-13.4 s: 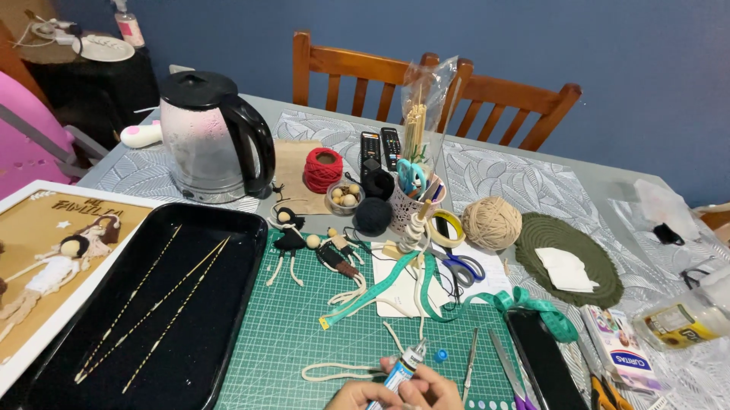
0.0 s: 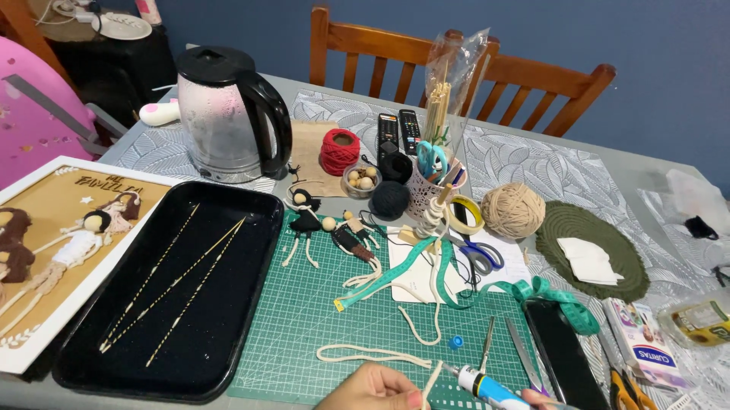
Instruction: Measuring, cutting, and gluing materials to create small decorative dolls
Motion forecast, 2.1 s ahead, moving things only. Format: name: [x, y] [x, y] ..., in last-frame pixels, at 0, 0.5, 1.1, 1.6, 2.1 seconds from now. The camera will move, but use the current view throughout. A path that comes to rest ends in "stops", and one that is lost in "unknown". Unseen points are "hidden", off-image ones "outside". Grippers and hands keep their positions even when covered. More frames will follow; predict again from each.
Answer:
short cream cord piece: [431, 384] [432, 386] [432, 387] [431, 389] [432, 400]
blue and white glue tube: hidden hidden [484, 390] [512, 379] [406, 356]

